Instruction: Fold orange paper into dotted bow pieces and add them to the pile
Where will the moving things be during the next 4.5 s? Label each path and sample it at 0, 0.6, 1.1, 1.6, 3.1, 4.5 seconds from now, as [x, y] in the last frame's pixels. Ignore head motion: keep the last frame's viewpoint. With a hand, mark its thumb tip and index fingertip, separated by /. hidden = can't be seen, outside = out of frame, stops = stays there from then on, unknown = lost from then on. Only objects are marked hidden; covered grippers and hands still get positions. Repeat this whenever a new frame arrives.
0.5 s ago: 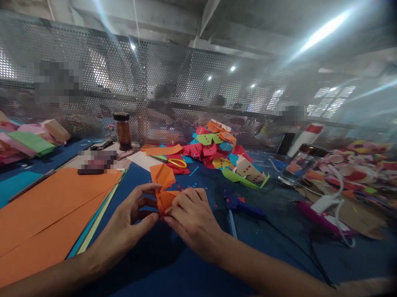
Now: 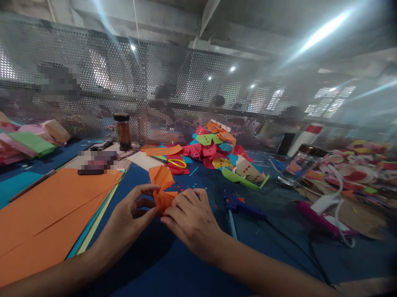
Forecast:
left hand: [162, 206]/[159, 189] [159, 199]/[154, 184] [159, 200]/[155, 186] [159, 198]/[153, 187] [156, 193]/[145, 196] [159, 197]/[150, 196]
right hand: [162, 217]/[169, 216] [158, 218]/[160, 207] [161, 217]/[161, 221] [163, 217]/[168, 225] [164, 215]/[171, 226] [162, 219]/[167, 229]

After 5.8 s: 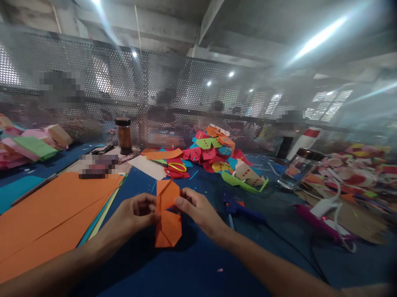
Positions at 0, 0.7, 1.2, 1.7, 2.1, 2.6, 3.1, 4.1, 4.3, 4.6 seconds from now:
folded orange paper glasses (bow shape): [166, 213] [163, 224] [163, 238] [165, 242] [164, 228] [165, 212] [163, 206] [166, 211] [166, 212] [169, 219]
left hand: [164, 218]/[161, 205] [166, 218]/[160, 225] [165, 223]/[158, 235] [167, 226]/[159, 238] [163, 217]/[150, 233] [159, 211]/[156, 203] [153, 195]/[154, 195] [152, 199]/[156, 198] [153, 201]/[156, 199] [158, 209]/[160, 210]
right hand: [173, 198]/[173, 203] [173, 206]/[172, 207] [166, 223]/[168, 223] [164, 225]/[168, 228] [170, 211]/[173, 217] [177, 199]/[178, 206] [180, 196]/[177, 199] [183, 189]/[185, 206] [185, 187]/[186, 207] [181, 192]/[188, 213]

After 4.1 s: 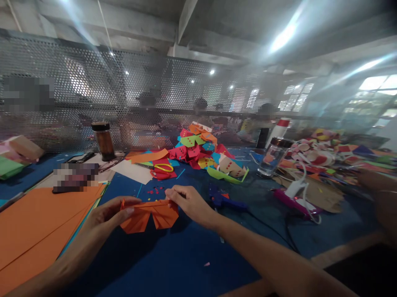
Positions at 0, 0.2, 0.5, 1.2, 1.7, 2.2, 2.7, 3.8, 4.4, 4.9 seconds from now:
folded orange paper glasses (bow shape): [150, 214] [150, 215] [153, 221] [156, 231] [157, 234] [156, 234] [156, 234] [157, 230] [153, 233] [147, 208]
left hand: [134, 204]/[139, 202] [135, 205]/[140, 203] [141, 213]/[144, 213] [143, 223]/[149, 226] [142, 226]/[147, 229] [139, 227]/[145, 232] [140, 225]/[145, 229] [140, 214]/[141, 217] [138, 210]/[137, 210] [133, 199]/[131, 187]
right hand: [166, 189]/[169, 206] [167, 187]/[171, 207] [164, 192]/[173, 212] [164, 197]/[173, 214] [168, 191]/[173, 204] [174, 186]/[171, 189] [163, 191]/[158, 191] [166, 218]/[165, 222] [164, 218]/[156, 226] [153, 202]/[151, 203]

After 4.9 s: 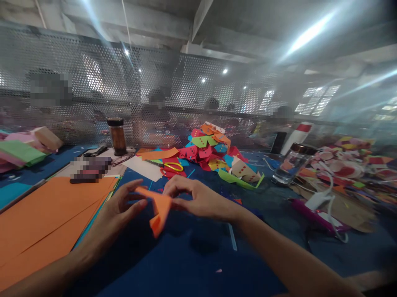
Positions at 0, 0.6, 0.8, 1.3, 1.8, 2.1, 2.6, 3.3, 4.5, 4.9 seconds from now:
folded orange paper glasses (bow shape): [160, 208] [159, 213] [159, 214] [163, 204] [162, 203] [158, 200] [150, 197] stops
blue hot glue gun: [236, 200] [236, 200] [236, 200] [236, 200] [235, 207] [237, 194] [194, 192] [190, 202] stops
left hand: [146, 197]/[143, 184] [147, 205]/[150, 201] [148, 205]/[150, 203] [146, 199]/[146, 202] [145, 198]/[143, 200] [142, 195]/[141, 198] [136, 192]/[133, 199] stops
right hand: [168, 203]/[165, 203] [162, 201]/[157, 200] [160, 203]/[156, 202] [217, 183]/[215, 183] [240, 212]/[232, 200] [228, 198]/[227, 191] [188, 206]/[193, 210] [186, 213]/[199, 218] stops

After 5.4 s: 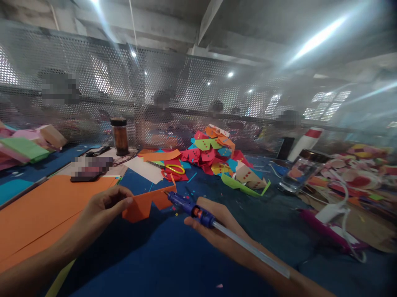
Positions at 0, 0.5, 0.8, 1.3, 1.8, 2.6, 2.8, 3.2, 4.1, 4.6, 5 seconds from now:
folded orange paper glasses (bow shape): [149, 201] [139, 184] [139, 185] [141, 191] [141, 189] [141, 190] [141, 190] [141, 189] [144, 193] [146, 198] [147, 198]
blue hot glue gun: [192, 209] [204, 188] [198, 181] [188, 195] [186, 194] [185, 194] [186, 194] [195, 190] [197, 193] [189, 203] [188, 203]
left hand: [136, 197]/[133, 203] [127, 185]/[123, 190] [127, 185]/[122, 190] [129, 187]/[124, 194] [127, 188]/[124, 194] [127, 187]/[124, 193] [126, 187]/[123, 194] [127, 187]/[123, 193] [130, 190]/[126, 196] [132, 193]/[128, 200] [132, 193]/[129, 200]
right hand: [186, 219]/[202, 226] [193, 198]/[202, 206] [189, 193]/[196, 200] [184, 206]/[185, 206] [183, 205]/[183, 203] [182, 203]/[180, 197] [182, 203]/[180, 198] [188, 200]/[190, 199] [187, 203]/[193, 207] [182, 212]/[197, 218] [181, 212]/[195, 218]

